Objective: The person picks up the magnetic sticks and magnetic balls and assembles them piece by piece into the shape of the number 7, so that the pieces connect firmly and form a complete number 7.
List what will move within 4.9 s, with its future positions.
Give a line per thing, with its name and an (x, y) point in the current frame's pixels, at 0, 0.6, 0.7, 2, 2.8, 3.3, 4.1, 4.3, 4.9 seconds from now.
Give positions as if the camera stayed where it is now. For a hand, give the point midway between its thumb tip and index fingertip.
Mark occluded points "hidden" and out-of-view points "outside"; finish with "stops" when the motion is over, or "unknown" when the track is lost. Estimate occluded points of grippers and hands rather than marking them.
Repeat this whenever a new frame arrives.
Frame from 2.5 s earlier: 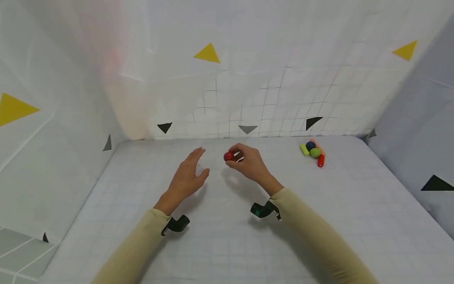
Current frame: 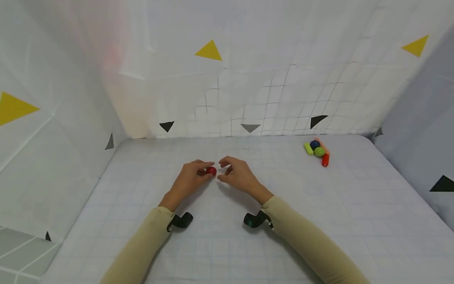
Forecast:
right hand: (223, 171) (227, 171) (227, 170) (245, 154) (265, 147) (279, 145) (298, 147) (302, 147) (309, 147)

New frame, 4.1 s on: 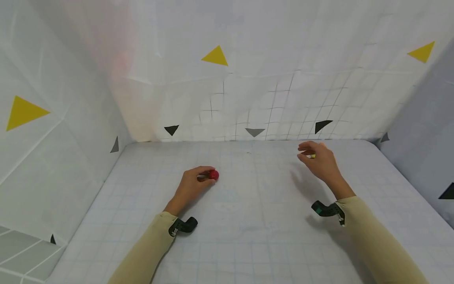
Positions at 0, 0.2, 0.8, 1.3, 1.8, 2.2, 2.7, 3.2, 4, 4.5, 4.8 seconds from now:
yellow-green magnetic stick: (313, 155) (313, 155) (312, 153) (312, 154) (309, 156) (309, 159) (308, 160) (306, 161) (306, 157) (306, 154) (303, 154)
right hand: (303, 151) (307, 151) (314, 152) (313, 153) (311, 155) (313, 160) (308, 161) (310, 161) (311, 157) (311, 154) (308, 154)

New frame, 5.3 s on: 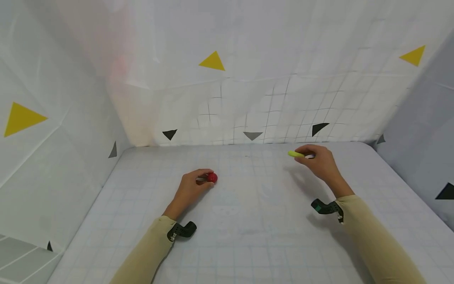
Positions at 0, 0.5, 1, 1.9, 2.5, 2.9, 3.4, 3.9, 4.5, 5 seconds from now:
yellow-green magnetic stick: (296, 155) (286, 154) (279, 156) (267, 159) (260, 160) (254, 160) (247, 162) (242, 165) (236, 166) (231, 170)
right hand: (301, 155) (291, 155) (284, 156) (272, 160) (263, 161) (259, 161) (251, 163) (246, 166) (240, 167) (235, 171)

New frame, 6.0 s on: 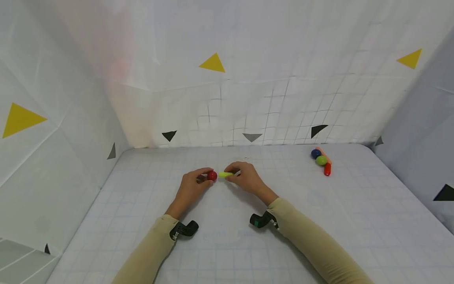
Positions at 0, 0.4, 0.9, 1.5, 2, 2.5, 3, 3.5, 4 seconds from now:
right hand: (230, 175) (229, 176) (229, 176) (232, 175) (239, 172) (247, 167) (257, 163) (267, 158) (277, 154)

